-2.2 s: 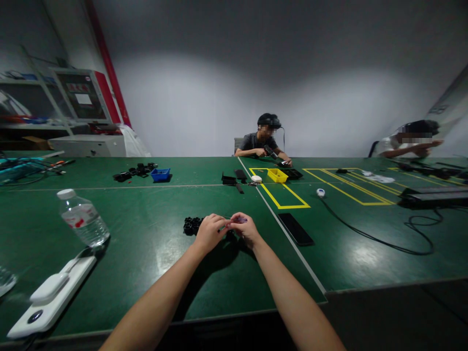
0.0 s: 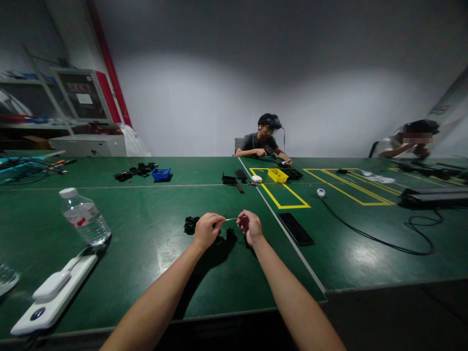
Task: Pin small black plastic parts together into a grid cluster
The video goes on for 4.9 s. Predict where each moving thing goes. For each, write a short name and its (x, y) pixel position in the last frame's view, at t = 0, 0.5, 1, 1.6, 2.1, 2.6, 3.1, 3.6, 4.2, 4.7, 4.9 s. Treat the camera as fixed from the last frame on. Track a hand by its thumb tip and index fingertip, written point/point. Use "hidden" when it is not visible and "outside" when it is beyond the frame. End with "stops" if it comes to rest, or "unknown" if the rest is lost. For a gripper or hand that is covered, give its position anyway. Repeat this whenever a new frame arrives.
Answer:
left hand: (224, 220)/(226, 221) (224, 220)/(226, 221) (224, 220)/(226, 220) (221, 216)/(222, 215) (221, 217)/(222, 214) stops
right hand: (243, 210)/(241, 216) (244, 210)/(242, 217) (244, 210)/(242, 216) (240, 211)/(239, 216) (235, 215)/(238, 220) (230, 221)/(233, 219) (230, 221)/(233, 220) (232, 217)/(234, 219) (234, 216)/(236, 219) (231, 219)/(234, 221) (230, 220)/(233, 221)

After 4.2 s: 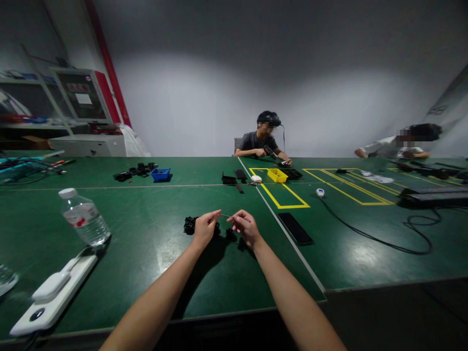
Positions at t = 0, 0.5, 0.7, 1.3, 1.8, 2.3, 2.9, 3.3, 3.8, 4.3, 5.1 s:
small black plastic part: (230, 236) (230, 236) (230, 236) (230, 236) (230, 236) (230, 236) (227, 230) (225, 228) (223, 227) stops
left hand: (218, 216)/(221, 211) (217, 217)/(221, 212) (217, 216)/(221, 212) (218, 217)/(222, 213) (223, 221)/(226, 218) (231, 236)/(232, 219) (228, 235)/(231, 221) (225, 233)/(229, 221) (223, 231)/(228, 221) stops
right hand: (233, 216)/(235, 219) (231, 219)/(234, 221) (230, 220)/(233, 221) (230, 218)/(230, 219) (239, 211)/(238, 217) (239, 210)/(240, 221) (237, 211)/(239, 221) (235, 212)/(236, 222) (232, 216)/(231, 224) (229, 220)/(228, 225) (228, 222)/(227, 226)

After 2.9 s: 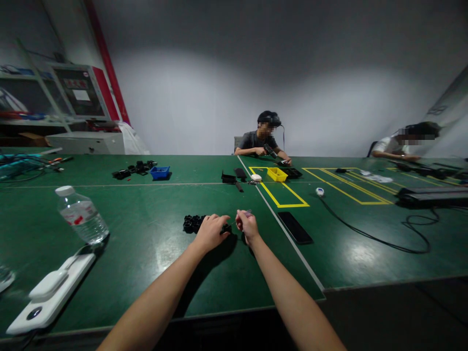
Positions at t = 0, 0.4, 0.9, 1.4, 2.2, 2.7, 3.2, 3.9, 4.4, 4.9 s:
small purple-handled screwdriver: (241, 214) (240, 215) (237, 218) (234, 221) stops
small black plastic part: (227, 229) (225, 226) (223, 226) (222, 226) (221, 225) stops
left hand: (227, 234)/(231, 219) (224, 232)/(228, 219) (223, 230)/(227, 220) (222, 230)/(227, 220) stops
right hand: (236, 210)/(238, 220) (234, 211)/(236, 221) (231, 214)/(231, 222) (228, 218)/(227, 224) stops

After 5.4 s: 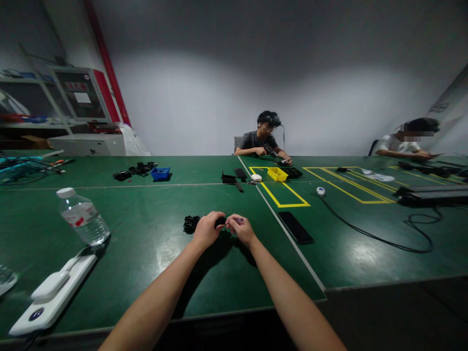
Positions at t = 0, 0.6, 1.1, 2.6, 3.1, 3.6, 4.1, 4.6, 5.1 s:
small purple-handled screwdriver: (233, 222) (232, 222) (233, 222) (243, 213) stops
small black plastic part: (220, 222) (220, 223) (220, 222) (219, 226) (221, 229) stops
left hand: (221, 226)/(225, 217) (221, 226)/(225, 218) (221, 226)/(226, 218) (223, 227)/(228, 221) (225, 232)/(230, 226) (224, 234)/(227, 230) (226, 235)/(226, 232) (226, 236)/(225, 232) (226, 235)/(222, 232)
right hand: (228, 218)/(226, 224) (227, 218)/(226, 224) (228, 218)/(226, 224) (242, 208)/(240, 215) stops

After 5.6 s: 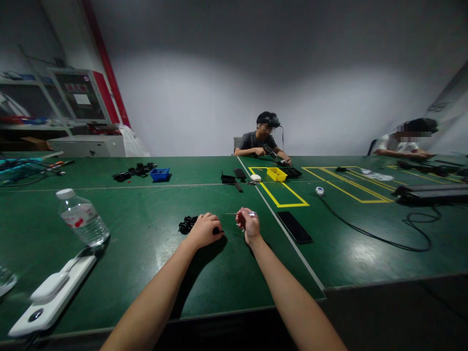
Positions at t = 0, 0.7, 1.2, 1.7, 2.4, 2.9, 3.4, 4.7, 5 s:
cluster of black plastic parts: (192, 225) (204, 228) (204, 229) (206, 229) (202, 227) stops
left hand: (224, 234)/(221, 232) (193, 219)/(200, 212) (192, 223)/(201, 215) (196, 219)/(203, 214) (221, 231)/(219, 219) (216, 223)/(213, 216) (191, 210)/(190, 218) (187, 212)/(186, 218) (187, 209)/(185, 213)

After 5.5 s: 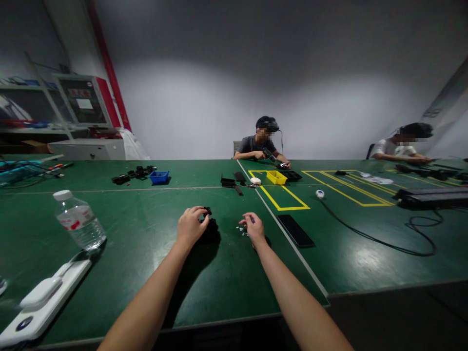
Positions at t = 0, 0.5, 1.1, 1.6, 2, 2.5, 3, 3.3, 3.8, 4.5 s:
small black plastic part: (207, 212) (235, 238) (238, 243) (237, 246) stops
left hand: (206, 215)/(206, 213) (235, 243)/(236, 241) (237, 251)/(240, 242) (236, 252)/(240, 243) (238, 251)/(241, 240) (232, 236)/(235, 232) (228, 232)/(232, 229) (228, 232)/(232, 227) (232, 233)/(234, 230) (228, 228)/(231, 230)
right hand: (245, 214)/(243, 216) (246, 216)/(244, 220) (241, 228)/(244, 224) (242, 229)/(244, 227) (242, 229)/(244, 227) (244, 227)/(242, 225) (243, 228)/(243, 226) (241, 225)/(244, 223) (231, 231)/(238, 228) (233, 224)/(236, 226)

